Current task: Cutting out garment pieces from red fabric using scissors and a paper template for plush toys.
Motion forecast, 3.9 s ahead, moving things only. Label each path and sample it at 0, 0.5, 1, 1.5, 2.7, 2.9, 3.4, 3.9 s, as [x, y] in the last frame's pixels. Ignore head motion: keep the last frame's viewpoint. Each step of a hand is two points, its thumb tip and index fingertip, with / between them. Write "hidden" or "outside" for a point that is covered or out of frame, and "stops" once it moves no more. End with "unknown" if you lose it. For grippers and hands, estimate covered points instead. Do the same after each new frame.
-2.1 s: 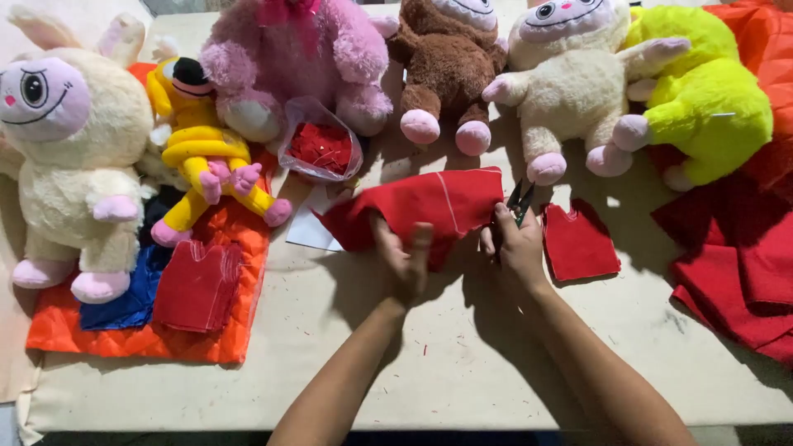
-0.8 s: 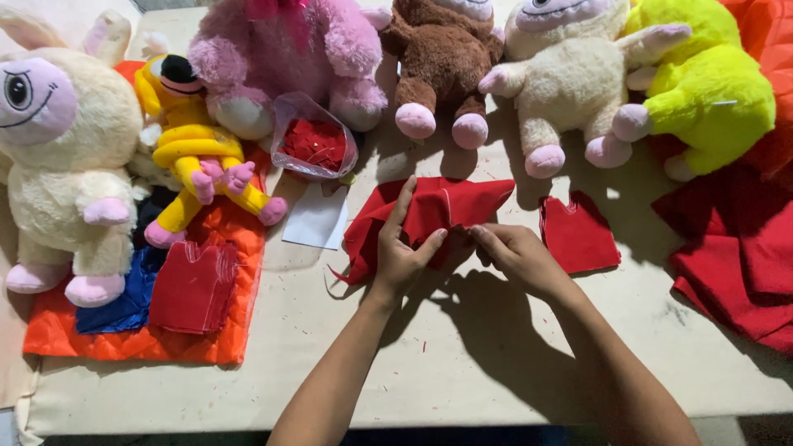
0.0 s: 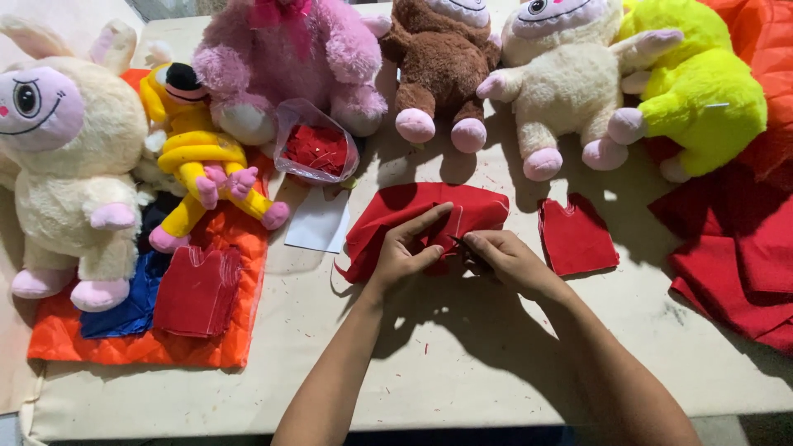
small black scissors: [463, 244] [463, 236] [462, 233] [462, 233] [469, 231] [468, 233] [470, 228] [472, 226]
left hand: [445, 250]/[447, 202] [444, 238]/[418, 183] [447, 239]/[410, 184] [446, 236]/[405, 180] [456, 243]/[411, 187] [455, 241]/[407, 186] [462, 245]/[414, 187] [468, 249]/[418, 188]
right hand: [467, 231]/[471, 261] [468, 224]/[457, 245] [468, 226]/[452, 240] [471, 228]/[454, 229] [472, 229]/[457, 228] [470, 227]/[456, 228] [471, 226]/[459, 227] [475, 225]/[461, 223]

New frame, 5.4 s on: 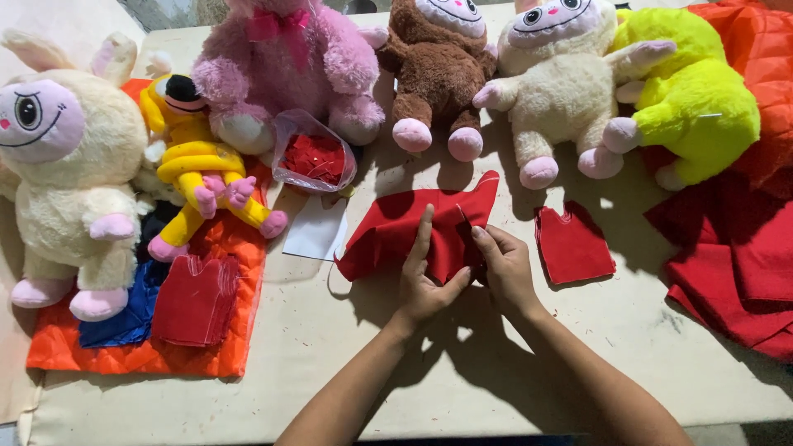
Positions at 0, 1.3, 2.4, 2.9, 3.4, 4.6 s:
red fabric piece with white markings: [421, 229] [418, 217] [443, 217] [440, 223] [392, 206] [397, 191]
small black scissors: hidden [508, 217] [533, 200] [524, 211] [461, 247] [507, 221]
left hand: [472, 270]/[429, 207] [436, 248]/[386, 186] [448, 250]/[450, 229] [468, 232]/[452, 234] [365, 199]/[408, 211] [412, 211]/[391, 196]
right hand: [478, 229]/[468, 239] [499, 201]/[484, 207] [514, 199]/[497, 212] [495, 208]/[523, 200] [439, 248]/[419, 243] [489, 228]/[503, 204]

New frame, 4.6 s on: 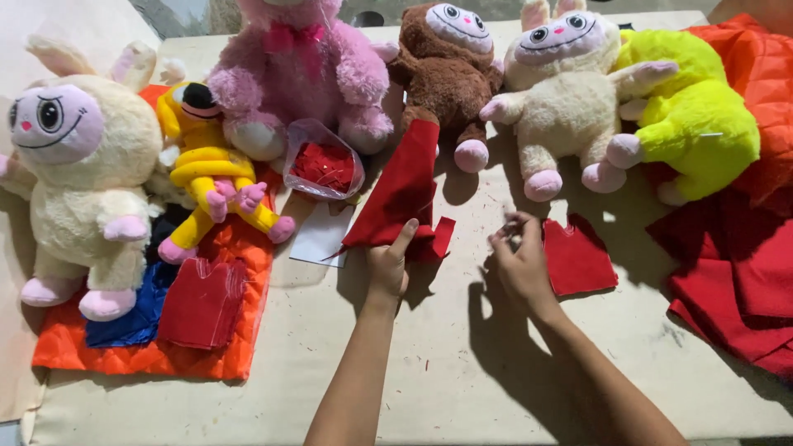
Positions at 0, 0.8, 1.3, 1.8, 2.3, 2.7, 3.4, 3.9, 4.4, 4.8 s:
red fabric piece with white markings: [404, 201] [412, 208] [415, 209] [418, 209] [417, 209] [418, 209] [424, 210] [430, 212] stops
small black scissors: [512, 233] [478, 239] [464, 252] [465, 251] [462, 250] [469, 251] [466, 248] [468, 246] stops
left hand: [419, 221]/[398, 205] [434, 237]/[424, 249] [444, 235]/[430, 232] [446, 232]/[436, 226] [426, 233]/[420, 221] [431, 227]/[458, 232] [468, 244]/[467, 230] [433, 238]/[457, 240] [471, 253]/[471, 239] [470, 245]/[469, 236]
right hand: [494, 239]/[508, 215] [493, 234]/[467, 247] [475, 243]/[470, 280] [477, 243]/[466, 275] [477, 245]/[473, 276] [473, 239]/[468, 269] [469, 240]/[459, 258] [471, 241]/[458, 256] stops

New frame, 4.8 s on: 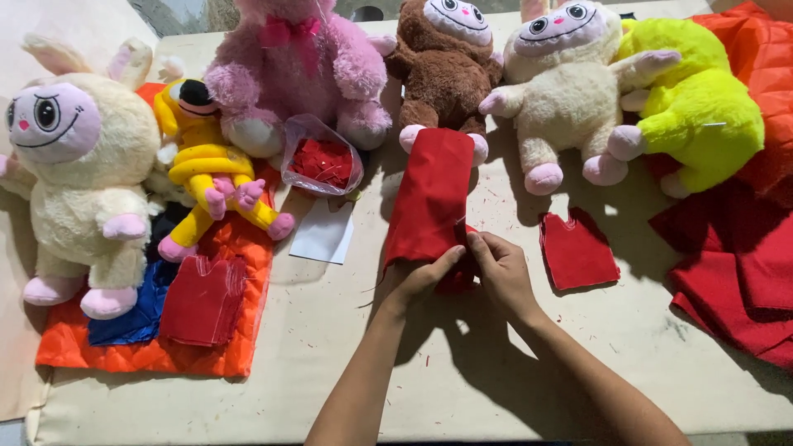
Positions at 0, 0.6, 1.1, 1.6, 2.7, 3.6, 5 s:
red fabric piece with white markings: [430, 207] [424, 217] [417, 223] [447, 222] [456, 160] [447, 177] [443, 172]
small black scissors: [468, 238] [512, 218] [523, 219] [544, 223] [551, 178] [454, 277] [450, 263]
left hand: [469, 241]/[468, 232] [380, 224]/[389, 223] [330, 213]/[379, 196] [332, 226]/[393, 199] [390, 221]/[394, 207] [414, 217]/[413, 216] [434, 237]/[413, 209]
right hand: [475, 235]/[462, 249] [501, 216]/[492, 221] [496, 224]/[508, 232] [497, 227]/[520, 235] [511, 183]/[514, 200] [458, 256]/[434, 282] [462, 256]/[439, 278]

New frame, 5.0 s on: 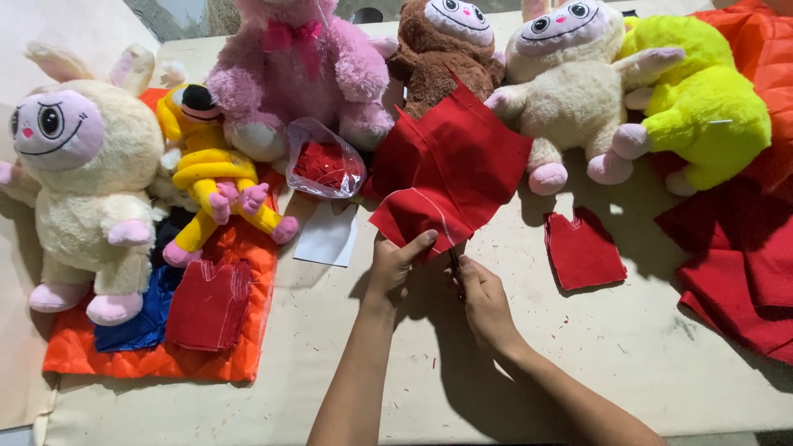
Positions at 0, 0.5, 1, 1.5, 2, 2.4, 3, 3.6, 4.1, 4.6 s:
small black scissors: [455, 263] [460, 265] [459, 263] [461, 260] [460, 258] [459, 259] [461, 260] [463, 256] [465, 251] [469, 246]
left hand: [438, 236]/[416, 209] [443, 248]/[421, 215] [448, 252]/[424, 216] [449, 253]/[429, 223] [451, 249]/[434, 251] [461, 242]/[442, 246] [469, 236]/[449, 244] [468, 254]/[450, 255] [471, 260]/[450, 247] [466, 242]/[446, 228]
right hand: [466, 256]/[444, 277] [468, 251]/[452, 280] [466, 251]/[452, 284] [468, 252]/[454, 283] [467, 249]/[454, 281] [465, 250]/[455, 282] [466, 250]/[455, 280] [471, 251]/[459, 280] [473, 249]/[462, 278] [475, 245]/[466, 280]

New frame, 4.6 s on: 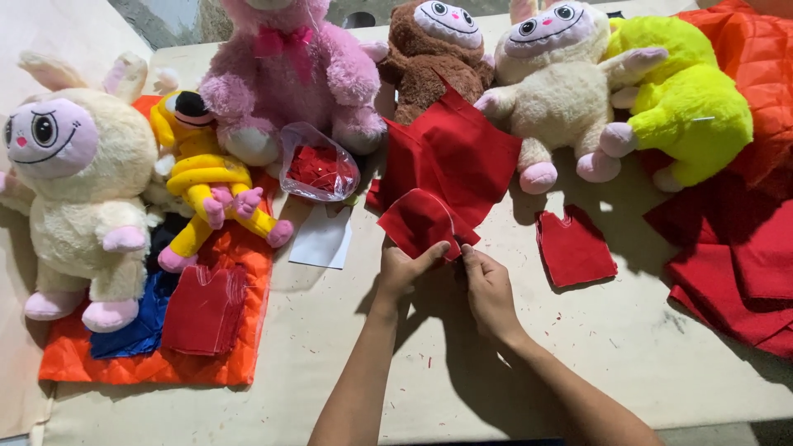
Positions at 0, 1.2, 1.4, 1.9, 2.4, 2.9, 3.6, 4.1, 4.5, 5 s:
small black scissors: [461, 245] [462, 243] [462, 243] [463, 241] [460, 241] [480, 265] [455, 255] [453, 249] [453, 245] [453, 242]
left hand: [457, 241]/[438, 228] [458, 262]/[431, 224] [460, 266]/[430, 225] [460, 268]/[431, 226] [456, 264]/[434, 229] [435, 237]/[416, 220] [445, 245]/[420, 221] [446, 245]/[420, 221] [452, 251]/[425, 224] [451, 252]/[424, 221]
right hand: [467, 244]/[459, 279] [472, 244]/[464, 270] [472, 242]/[463, 270] [473, 242]/[463, 266] [469, 243]/[459, 266] [488, 258]/[466, 262] [459, 245]/[444, 255] [454, 237]/[439, 239] [455, 237]/[443, 246] [456, 234]/[443, 245]

